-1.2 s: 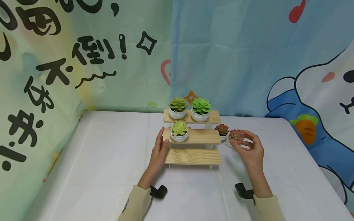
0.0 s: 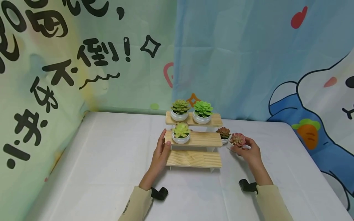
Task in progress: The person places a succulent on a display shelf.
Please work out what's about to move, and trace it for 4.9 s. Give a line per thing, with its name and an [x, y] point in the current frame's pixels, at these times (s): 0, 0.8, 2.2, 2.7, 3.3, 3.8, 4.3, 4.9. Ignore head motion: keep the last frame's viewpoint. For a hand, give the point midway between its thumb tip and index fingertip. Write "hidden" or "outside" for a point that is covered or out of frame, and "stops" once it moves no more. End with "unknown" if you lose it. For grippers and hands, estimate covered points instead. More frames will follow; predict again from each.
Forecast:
pink succulent in angular white pot: [237, 142] [244, 141] [216, 135] [207, 135] [203, 133] stops
right hand: [246, 140] [251, 139] [226, 133] [217, 132] [215, 133] [217, 133] [230, 133] [236, 135]

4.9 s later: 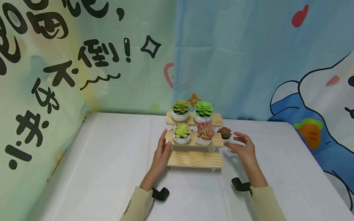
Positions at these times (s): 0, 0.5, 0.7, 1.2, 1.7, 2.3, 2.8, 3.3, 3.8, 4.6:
brown succulent in round white pot: [225, 135] [225, 135] [224, 135] [225, 135] [231, 135] [239, 138] [232, 145] [212, 154] [199, 155] [196, 155]
right hand: [237, 135] [236, 135] [235, 134] [234, 133] [238, 134] [247, 135] [239, 142] [221, 150] [208, 153] [208, 153]

